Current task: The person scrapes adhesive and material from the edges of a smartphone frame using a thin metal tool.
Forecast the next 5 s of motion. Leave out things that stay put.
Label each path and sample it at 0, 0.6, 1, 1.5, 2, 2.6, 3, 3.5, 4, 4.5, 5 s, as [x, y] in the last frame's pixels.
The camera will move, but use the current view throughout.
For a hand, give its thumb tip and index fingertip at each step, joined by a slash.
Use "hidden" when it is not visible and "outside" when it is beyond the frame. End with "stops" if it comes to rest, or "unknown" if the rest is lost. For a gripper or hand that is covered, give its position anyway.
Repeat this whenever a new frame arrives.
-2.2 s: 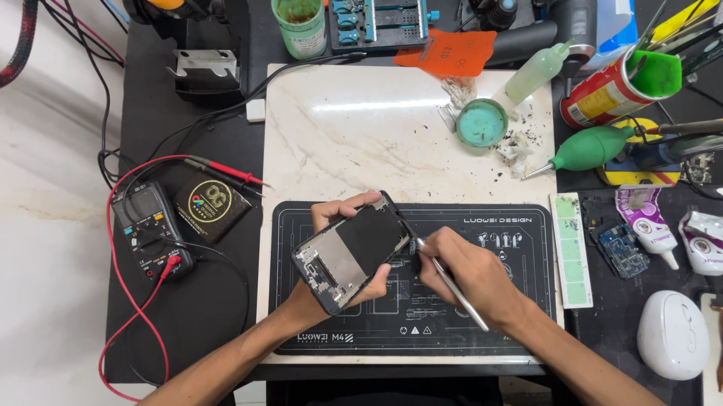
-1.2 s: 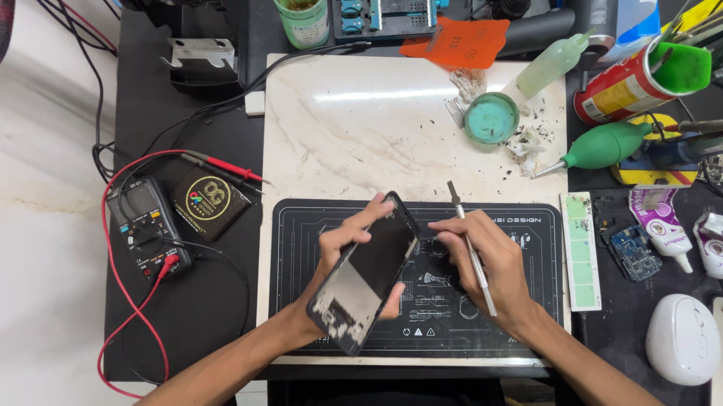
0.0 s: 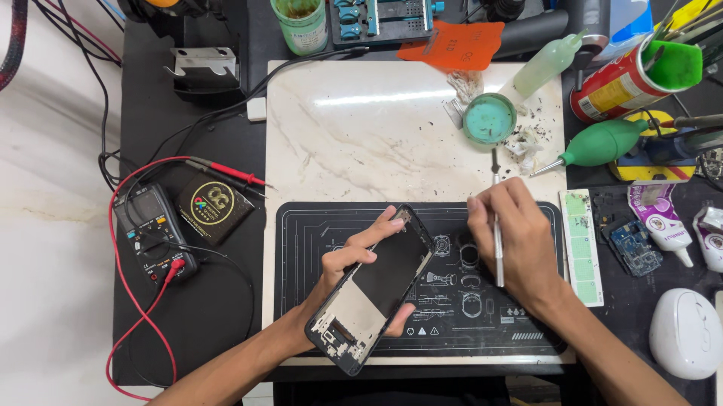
black and silver smartphone frame: [371, 290] [369, 288] [364, 278] [368, 269] [364, 267] [364, 271] [363, 270] [365, 269] [378, 277] [384, 276] [380, 267]
thin silver scraping knife: [497, 222] [471, 252] [476, 241] [553, 206] hidden hidden hidden hidden [534, 263] [480, 291] [470, 289]
left hand: [414, 310]/[372, 261] [413, 308]/[371, 262] [407, 298]/[365, 243] [405, 292]/[371, 230] [401, 292]/[367, 231] [399, 296]/[368, 234] [399, 298]/[370, 233] [400, 297]/[367, 232] [415, 302]/[382, 237] [419, 311]/[389, 241] [411, 297]/[386, 228]
right hand: [470, 203]/[479, 209] [433, 245]/[435, 237] [452, 232]/[459, 222] [530, 177]/[528, 185] [679, 219]/[648, 216] outside/[693, 244] [712, 259]/[675, 260] [656, 275]/[627, 273] [496, 243]/[489, 238] [450, 266]/[458, 255] [442, 270]/[452, 261]

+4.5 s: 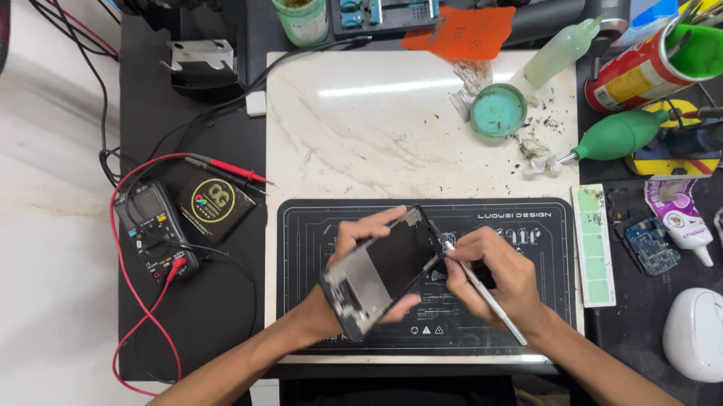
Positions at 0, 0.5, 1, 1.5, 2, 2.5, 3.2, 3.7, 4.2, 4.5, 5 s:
thin silver scraping knife: [479, 288] [470, 286] [467, 278] [475, 285] [477, 285] [476, 283] [467, 274] [473, 274] [485, 269] [482, 292] [478, 292]
left hand: [416, 308]/[386, 236] [409, 293]/[383, 223] stops
right hand: [449, 262]/[458, 251] [441, 265]/[451, 257] [438, 263]/[448, 250] [439, 265]/[450, 255] [440, 264]/[450, 255] [438, 263]/[450, 255] [437, 260]/[449, 252] [443, 254]/[456, 247] [458, 254]/[461, 236] [456, 273]/[468, 259] [452, 275]/[462, 266]

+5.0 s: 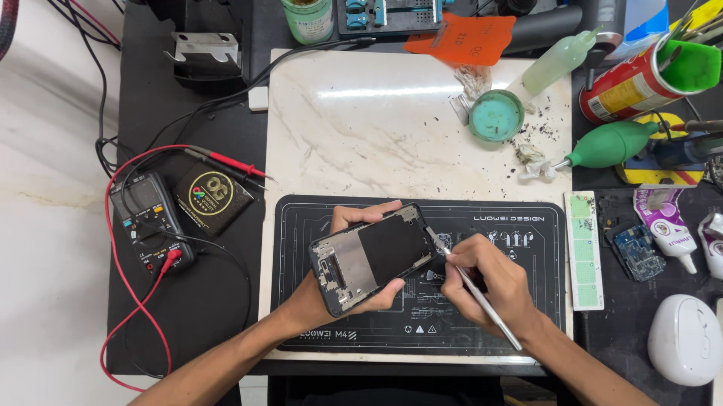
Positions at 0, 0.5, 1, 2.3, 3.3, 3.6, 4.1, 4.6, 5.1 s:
thin silver scraping knife: [473, 290] [470, 289] [466, 291] [461, 283] [460, 281] [460, 273] [461, 266] [474, 280] [479, 278]
left hand: [402, 289]/[379, 221] [403, 291]/[378, 220] [403, 291]/[378, 221] [403, 291]/[378, 223] [402, 292]/[378, 223] [402, 291]/[377, 222] [401, 290]/[377, 223] [387, 284]/[379, 223] [391, 290]/[385, 223]
right hand: [449, 272]/[458, 264] [443, 267]/[452, 259] [441, 269]/[450, 259] [436, 268]/[445, 253] [436, 266]/[444, 248] [436, 262]/[443, 245] [436, 254]/[441, 239] [444, 262]/[451, 252] [447, 265]/[453, 253]

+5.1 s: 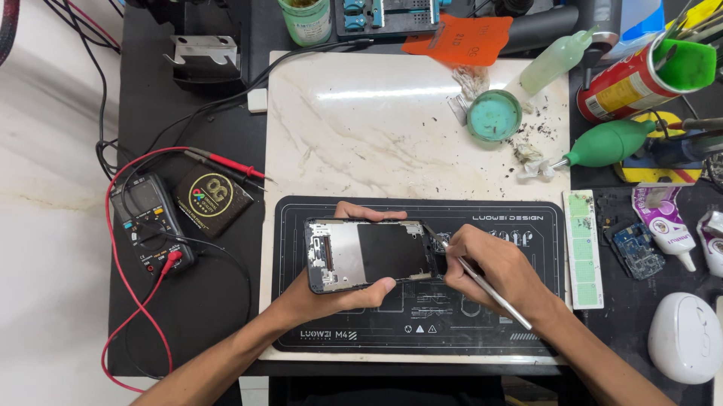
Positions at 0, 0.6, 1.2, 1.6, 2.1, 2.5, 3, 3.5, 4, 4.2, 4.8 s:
black and silver smartphone frame: [372, 255] [369, 251] [378, 280] [381, 289] [377, 281] [370, 269] [371, 267] [372, 261] [352, 230] [373, 225] [387, 206]
thin silver scraping knife: [478, 277] [477, 275] [485, 248] [473, 264] [466, 270] [492, 256] [506, 246] [533, 225] [563, 211] [543, 253] [489, 298]
left hand: [390, 289]/[384, 222] [387, 285]/[380, 224] [399, 319]/[399, 247] [399, 331]/[404, 259] [391, 322]/[399, 252] [379, 304]/[392, 242] [378, 303]/[395, 238] [379, 292]/[395, 229] [369, 228]/[368, 178] [385, 217]/[395, 186] [391, 193]/[385, 229]
right hand: [446, 265]/[452, 253] [448, 258]/[457, 249] [436, 253]/[440, 237] [447, 256]/[447, 238] [445, 272]/[448, 253] [454, 256]/[457, 248] [464, 243]/[468, 248] [499, 202]/[504, 210] [539, 170]/[534, 173] [516, 222]/[518, 207] [463, 277]/[473, 267]

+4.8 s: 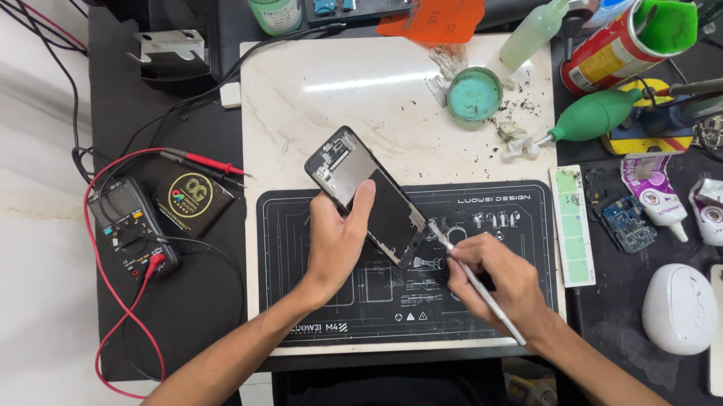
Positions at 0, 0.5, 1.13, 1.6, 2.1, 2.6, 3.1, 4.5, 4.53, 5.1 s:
left hand: [370, 184]/[367, 221] [371, 189]/[372, 165] [367, 188]/[359, 182] [367, 190]/[354, 172] [368, 190]/[355, 174] [367, 189]/[354, 169] [367, 188]/[327, 135] [370, 185]/[341, 137] stops
right hand: [450, 264]/[459, 253] [446, 275]/[456, 261] [443, 266]/[454, 259] [443, 271]/[454, 262] [443, 273]/[453, 265] [444, 276]/[453, 266] [443, 276]/[451, 265] [441, 268]/[448, 259] [442, 269]/[449, 259] [437, 263]/[444, 253]

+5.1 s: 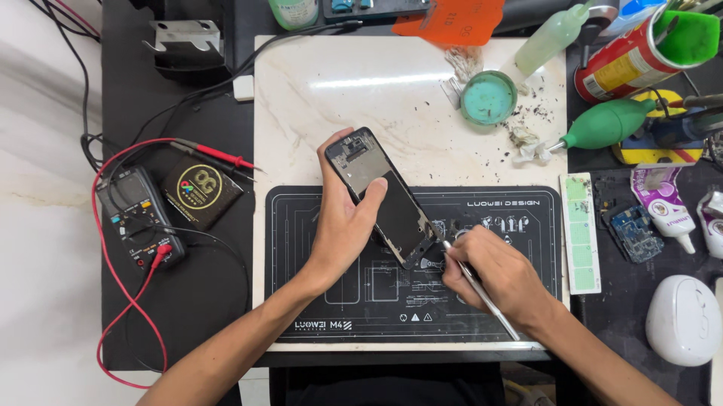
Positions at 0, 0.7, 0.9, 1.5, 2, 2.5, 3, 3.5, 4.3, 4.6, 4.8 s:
thin silver scraping knife: [474, 283] [468, 269] [486, 264] [480, 289] [479, 287] [477, 279] [482, 287] [477, 284] stops
right hand: [444, 261]/[452, 252] [442, 254]/[452, 244] [457, 249]/[463, 235] [451, 268]/[458, 256] [449, 266]/[456, 253] [449, 263]/[457, 248] [450, 266]/[459, 254] [448, 263]/[457, 253] [445, 262]/[453, 249] stops

